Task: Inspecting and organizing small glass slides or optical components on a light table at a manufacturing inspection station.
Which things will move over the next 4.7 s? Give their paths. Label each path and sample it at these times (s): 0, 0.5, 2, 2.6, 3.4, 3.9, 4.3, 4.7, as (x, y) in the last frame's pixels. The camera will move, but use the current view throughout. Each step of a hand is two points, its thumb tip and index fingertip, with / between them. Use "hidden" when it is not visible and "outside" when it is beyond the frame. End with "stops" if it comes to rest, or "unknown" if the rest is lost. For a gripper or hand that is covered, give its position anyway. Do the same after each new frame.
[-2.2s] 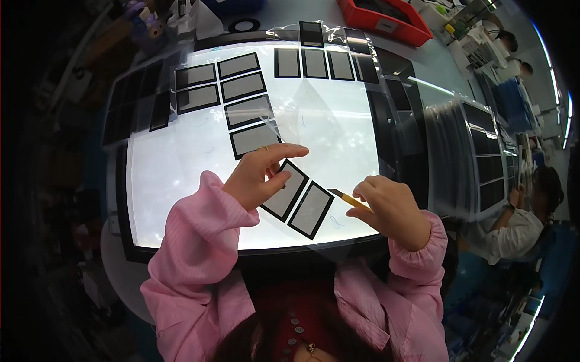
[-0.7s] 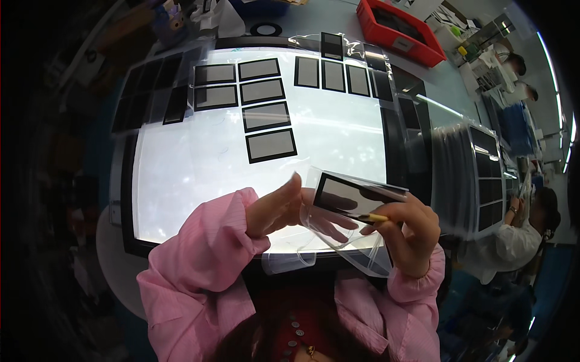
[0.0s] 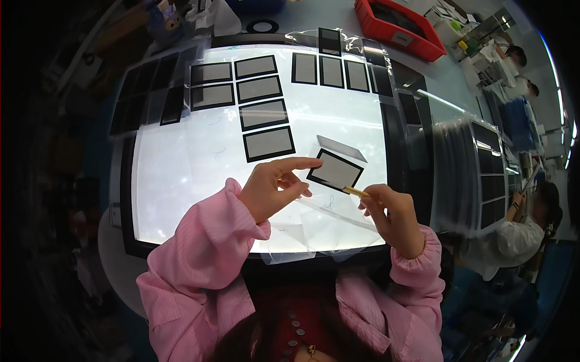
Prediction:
yellow craft knife: (357, 193) (338, 202) (391, 134) stops
film piece with two black-framed panels: (339, 160) (344, 166) (313, 154) (323, 126) (344, 139) (407, 130) (395, 141) (352, 162)
clear film offcut: (313, 231) (312, 237) (303, 271) (120, 273) hidden hidden hidden hidden
clear sheet with six panels in an L shape: (240, 105) (240, 105) (240, 105) (240, 105) (242, 108) (362, 92) (299, 160) (293, 143)
left hand: (302, 189)/(314, 158) (309, 203)/(325, 163) (244, 245)/(248, 185) (126, 280)/(125, 271) (224, 138)/(222, 137) (317, 125)/(312, 123) (269, 211)/(265, 210) (250, 140)/(254, 131)
right hand: (363, 199)/(365, 195) (349, 213)/(349, 202) (344, 128)/(333, 144) (346, 111)/(339, 125) (365, 127)/(356, 136) (413, 129)/(405, 125) (409, 138)/(396, 131) (374, 144)/(363, 153)

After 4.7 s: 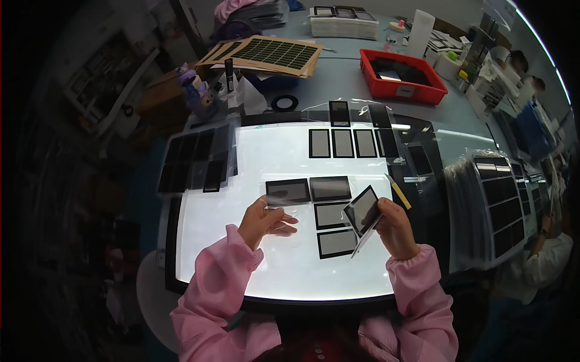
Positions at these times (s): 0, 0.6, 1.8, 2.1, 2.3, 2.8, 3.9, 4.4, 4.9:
film piece with two black-framed panels: (364, 220) (357, 224) (324, 245) (300, 236) (303, 243) (304, 251) stops
left hand: (278, 207)/(282, 199) (290, 258)/(281, 224) (293, 240)/(291, 216) (279, 232)/(279, 212) (280, 237)/(282, 215) (281, 247)/(281, 219) stops
right hand: (382, 201)/(374, 211) (374, 204)/(368, 215) (344, 227)/(337, 218) (325, 273)/(326, 232) (331, 268)/(318, 256) (334, 260)/(316, 252) stops

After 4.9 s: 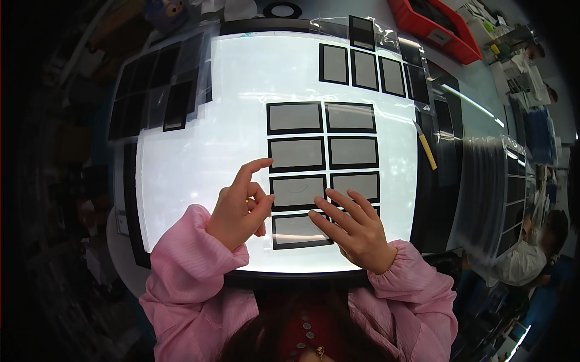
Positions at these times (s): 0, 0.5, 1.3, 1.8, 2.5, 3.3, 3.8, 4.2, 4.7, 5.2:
film piece with two black-framed panels: (300, 212) (300, 211) (300, 211) (302, 211) (302, 211) (302, 206) (300, 203) (301, 202) (301, 199) (308, 203)
left hand: (270, 201)/(269, 165) (273, 201)/(271, 166) (271, 202)/(278, 173) (280, 200)/(284, 177) (312, 240)/(317, 183) (285, 248)/(301, 178) (284, 247)/(293, 163) (286, 244)/(290, 158) (287, 242)/(290, 159) (280, 206)/(278, 190)
right hand: (336, 223)/(313, 213) (339, 222)/(314, 212) (337, 222)/(315, 212) (357, 212)/(337, 203) (391, 214)/(397, 183) (320, 237)/(299, 222) (328, 214)/(313, 206) (340, 191)/(337, 177) (315, 219)/(297, 205) (336, 216)/(319, 203)

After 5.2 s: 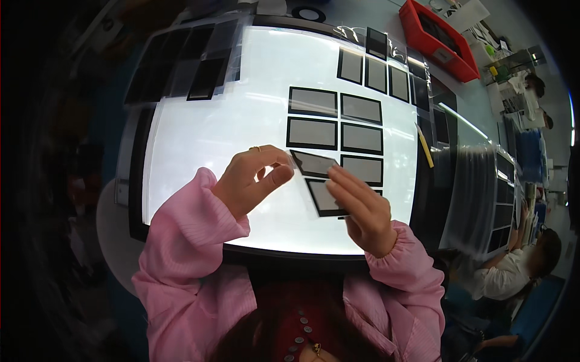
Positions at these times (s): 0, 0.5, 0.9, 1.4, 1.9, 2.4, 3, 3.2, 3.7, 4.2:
film piece with two black-framed panels: (320, 180) (307, 189) (307, 191) (308, 189) (310, 191) (307, 190) (306, 191) (305, 190) (307, 186) (309, 183)
left hand: (295, 178)/(292, 167) (280, 171)/(269, 180) (281, 170)/(271, 180) (282, 169)/(271, 179) (283, 172)/(272, 181) (282, 170)/(270, 178) (282, 169)/(270, 179) (280, 169)/(268, 179) (279, 167)/(269, 154) (315, 213)/(323, 161)
right hand: (344, 196)/(332, 179) (324, 215)/(309, 202) (331, 207)/(309, 195) (331, 208)/(311, 191) (335, 209)/(313, 193) (330, 209)/(312, 191) (325, 215)/(312, 193) (307, 245)/(309, 206) (395, 218)/(392, 199) (370, 217)/(367, 199)

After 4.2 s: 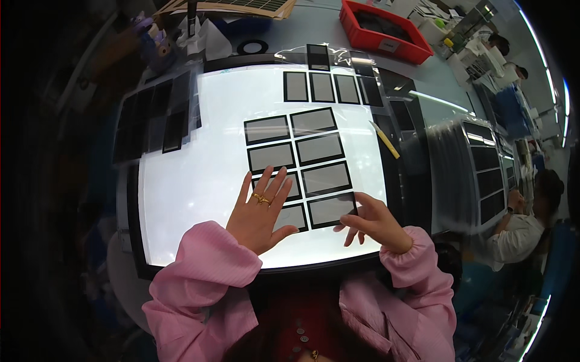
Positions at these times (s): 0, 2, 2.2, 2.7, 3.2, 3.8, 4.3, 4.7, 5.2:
clear sheet with six panels and gaps: (159, 118) (157, 119) (149, 124) (143, 126) (146, 127) (127, 142) (69, 213) (168, 206) (280, 200)
left hand: (293, 229)/(287, 180) (186, 144)/(192, 126) (192, 140)/(191, 133) (190, 134)/(187, 133) (188, 136)/(184, 126) (99, 150)/(111, 134) (59, 232)/(70, 184) (98, 217)/(123, 188) (299, 148)/(288, 151)
right hand: (343, 220)/(337, 205) (266, 138)/(262, 141) (216, 134)/(214, 131) (195, 127)/(202, 124) (198, 123)/(210, 132) (205, 126)/(216, 134) (205, 144)/(228, 152) (270, 168)/(276, 180) (322, 140)/(297, 144)

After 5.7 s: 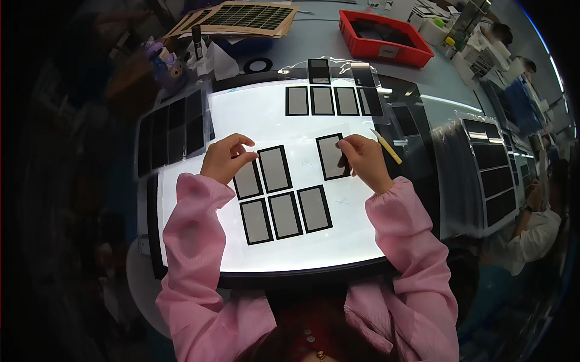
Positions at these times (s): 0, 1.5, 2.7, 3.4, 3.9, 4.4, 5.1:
clear sheet with six panels and gaps: (295, 189) (296, 185) (296, 185) (296, 185) (296, 185) (294, 148) (306, 197)
left hand: (253, 159)/(250, 147) (304, 223)/(299, 188) (301, 225)/(297, 189) (289, 213)/(291, 190) (297, 219)/(297, 196) (313, 233)/(309, 194) (313, 241)/(311, 198)
right hand: (340, 144)/(338, 149) (298, 170)/(292, 163) (309, 207)/(294, 194) (310, 203)/(297, 188) (341, 140)/(342, 138) (343, 137)/(345, 124) (366, 226)/(359, 216)

